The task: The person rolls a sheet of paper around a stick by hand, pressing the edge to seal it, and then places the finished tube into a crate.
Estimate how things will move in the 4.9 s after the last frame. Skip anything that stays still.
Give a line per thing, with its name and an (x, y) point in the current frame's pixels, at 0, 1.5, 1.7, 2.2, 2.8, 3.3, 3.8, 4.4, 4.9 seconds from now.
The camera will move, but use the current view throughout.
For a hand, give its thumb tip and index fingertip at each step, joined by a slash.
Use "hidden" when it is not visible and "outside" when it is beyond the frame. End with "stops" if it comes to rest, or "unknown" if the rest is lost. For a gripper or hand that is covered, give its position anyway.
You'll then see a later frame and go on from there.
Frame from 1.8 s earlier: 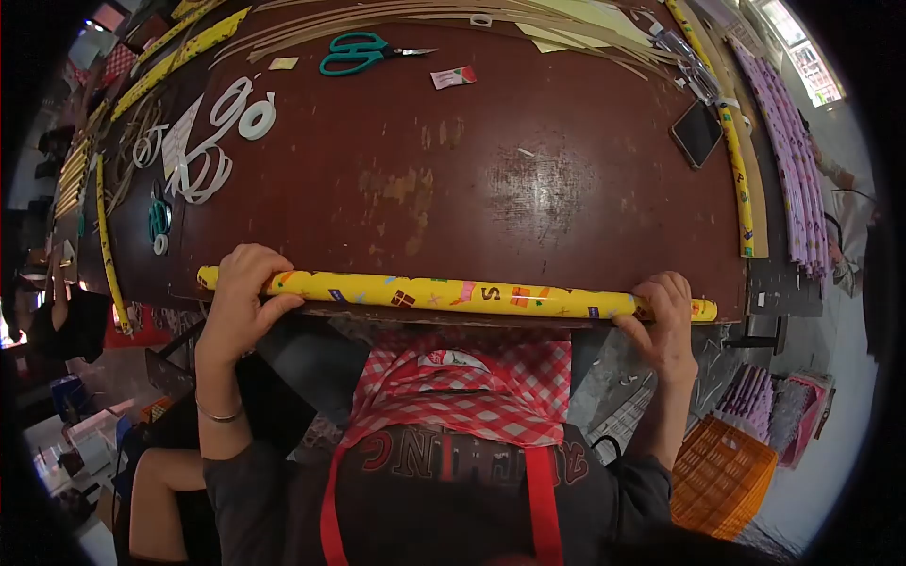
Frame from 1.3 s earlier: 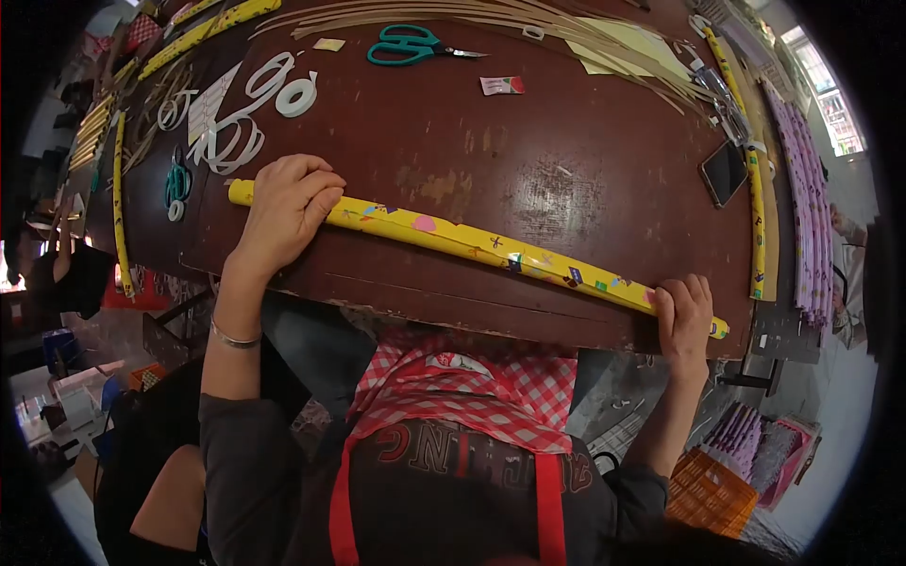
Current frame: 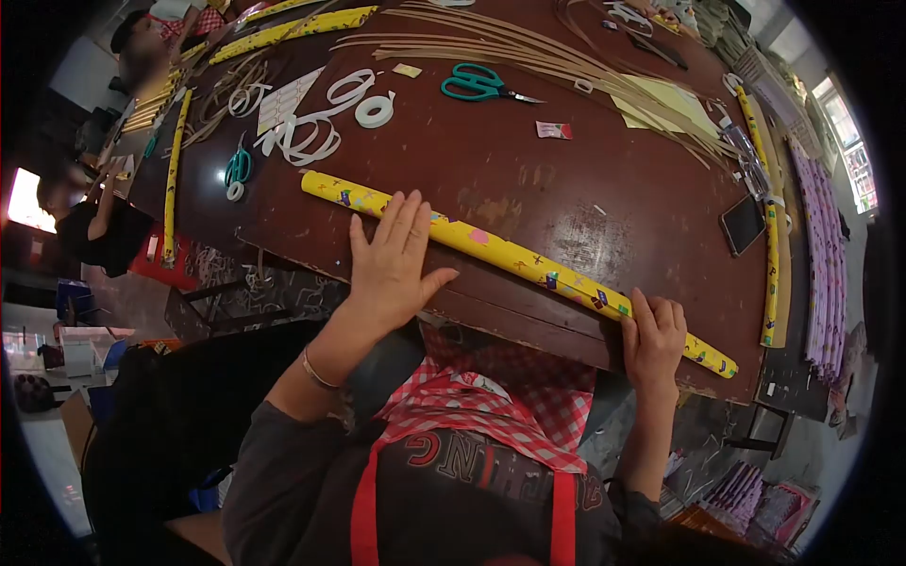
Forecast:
left hand: (448, 276)/(424, 206) (442, 246)/(446, 232) (442, 246)/(445, 233) (439, 246)/(446, 234) (443, 246)/(445, 233) (444, 246)/(449, 231) (445, 245)/(448, 234) (450, 257)/(459, 212) (472, 291)/(464, 223)

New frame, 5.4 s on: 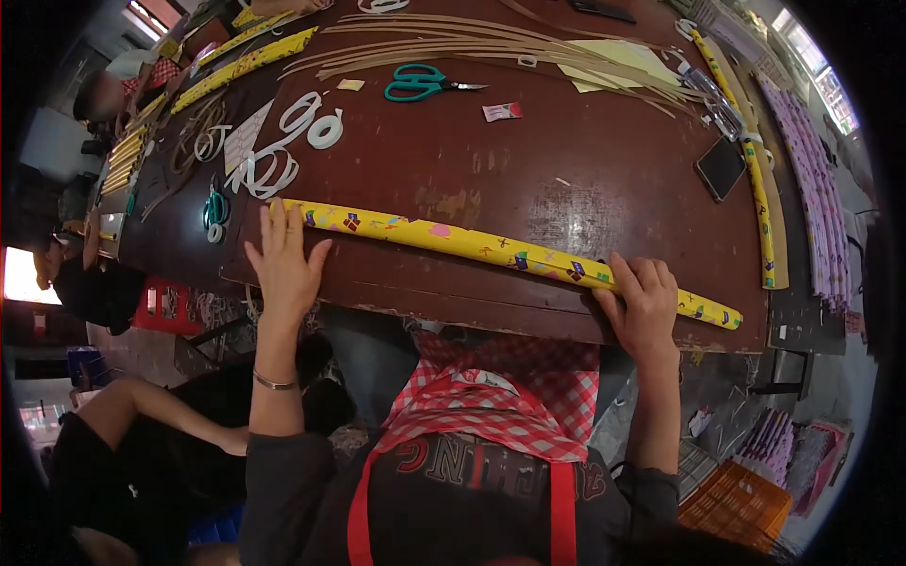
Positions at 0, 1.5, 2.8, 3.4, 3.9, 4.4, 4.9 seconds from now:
yellow patterned paper tube: (510, 255) (515, 258) (506, 259) (507, 259) (502, 259) (501, 257) (533, 261)
left hand: (321, 241)/(287, 205) (537, 293)/(563, 250) (547, 285)/(565, 268) (556, 289)/(582, 262) (558, 325)/(585, 298) (542, 299)/(571, 264) (547, 281)/(582, 262)
right hand: (598, 291)/(613, 256) (566, 288)/(586, 250) (595, 300)/(611, 263) (596, 299)/(610, 264) (596, 297)/(611, 263) (596, 300)/(611, 264) (586, 296)/(596, 262)

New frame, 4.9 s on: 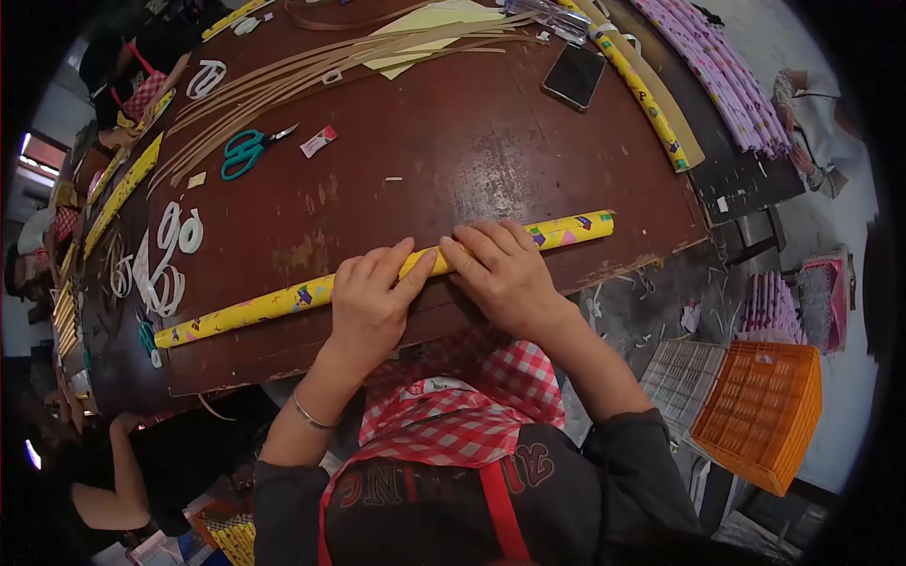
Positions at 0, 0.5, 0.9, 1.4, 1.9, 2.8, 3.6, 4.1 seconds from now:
yellow patterned paper tube: (385, 273) (393, 271) (384, 273) (347, 286) (354, 285) (357, 284) (353, 286) (346, 288)
left hand: (409, 285)/(432, 251) (407, 285)/(429, 253) (406, 283)/(425, 253) (406, 287)/(416, 261) (399, 288)/(403, 267) (400, 292)/(400, 260) (480, 301)/(463, 231) (420, 310)/(408, 255)
right hand: (462, 278)/(448, 243) (554, 260)/(555, 223) (599, 251)/(613, 213) (452, 277)/(439, 243) (450, 278)/(439, 244) (463, 276)/(454, 236) (473, 269)/(477, 232) (473, 271)/(477, 231)

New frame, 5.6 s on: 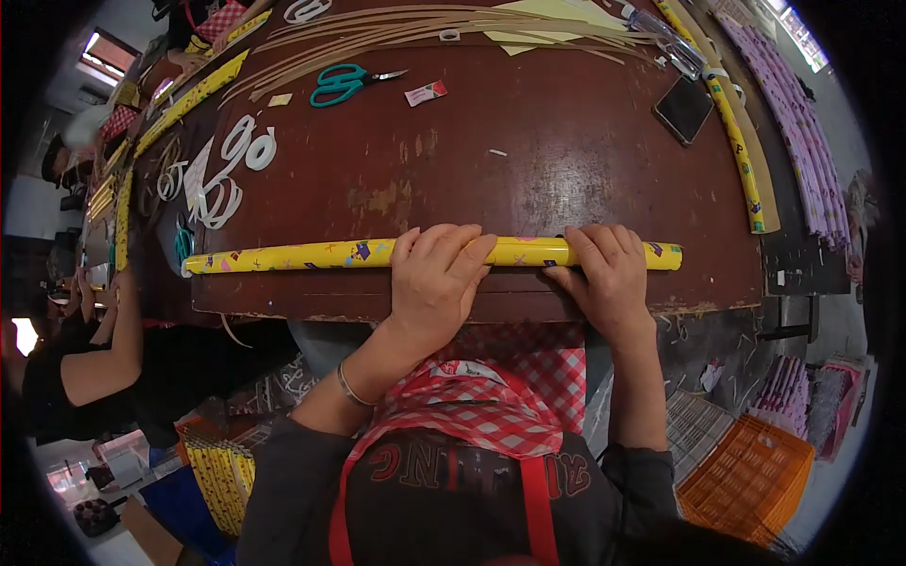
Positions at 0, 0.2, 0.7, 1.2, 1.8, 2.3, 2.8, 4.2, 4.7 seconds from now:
yellow patterned paper tube: (428, 252) (423, 257) (420, 258) (416, 262) (441, 270) (439, 276) stops
left hand: (478, 270)/(486, 240) (467, 277)/(480, 241) (401, 277)/(405, 245) (378, 279)/(369, 251) (437, 287)/(433, 261) (425, 297)/(420, 272) (425, 296)/(420, 273) (396, 305)/(402, 278) (313, 304)/(303, 280)
right hand: (553, 270)/(570, 232) (552, 272)/(568, 234) (552, 272)/(568, 232) (551, 272)/(567, 233) (477, 285)/(467, 247) (477, 292)/(460, 257) stops

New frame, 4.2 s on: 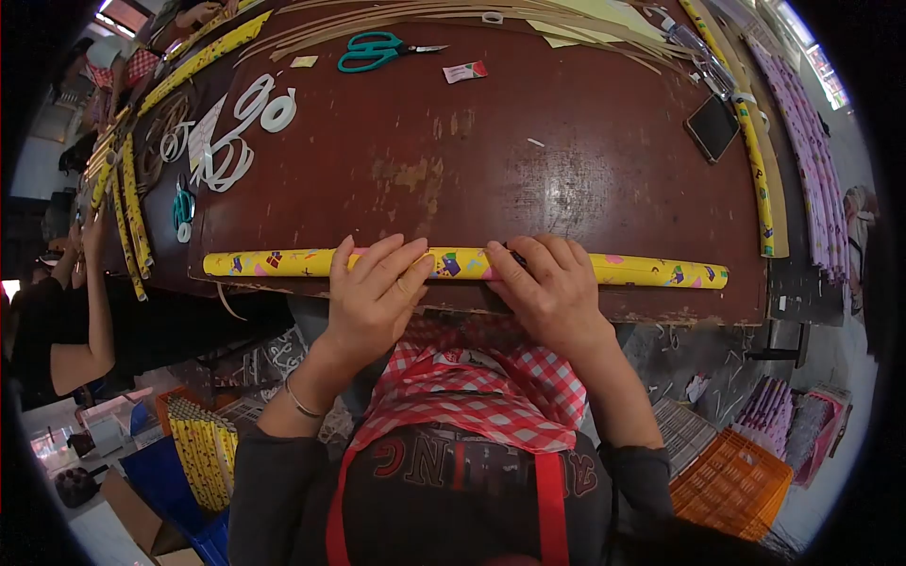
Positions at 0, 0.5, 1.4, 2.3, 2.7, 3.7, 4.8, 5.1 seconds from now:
yellow patterned paper tube: (467, 263) (463, 264) (443, 262) (441, 263) (470, 263) (474, 269) (434, 270) (433, 270)
left hand: (416, 289)/(428, 260) (324, 281)/(317, 254) (392, 285)/(385, 257) (250, 281)/(237, 256) (195, 287)/(185, 267) (419, 286)/(425, 244) (467, 291)/(476, 275) (466, 291)/(476, 275)
right hand: (502, 279)/(493, 247) (500, 279)/(493, 247) (502, 279)/(494, 246) (502, 277)/(493, 246) (499, 280)/(493, 248) (542, 301)/(542, 263) unknown

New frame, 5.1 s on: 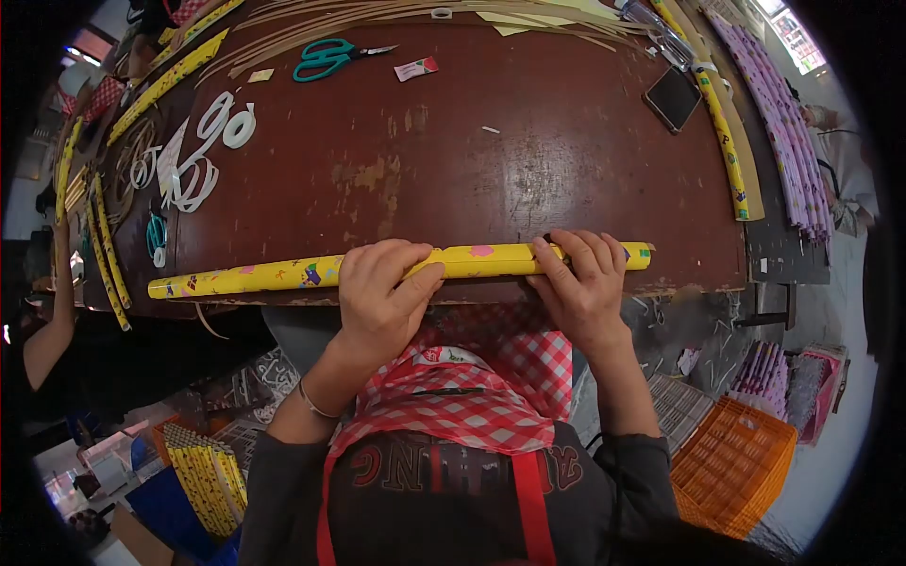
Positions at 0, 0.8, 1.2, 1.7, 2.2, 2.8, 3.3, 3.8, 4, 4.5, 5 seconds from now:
yellow patterned paper tube: (396, 266) (396, 267) (397, 266) (401, 265) (403, 269) (426, 272) (443, 270) (439, 271) (435, 271) (397, 276) (386, 275)
left hand: (433, 284)/(439, 266) (431, 284)/(438, 269) (431, 284)/(439, 267) (436, 291)/(444, 275) (453, 282)/(440, 253) (450, 297)/(439, 255) (447, 298)/(436, 252) (448, 299)/(437, 252) (448, 296)/(434, 251) (453, 300)/(437, 251) (462, 276)/(454, 253)

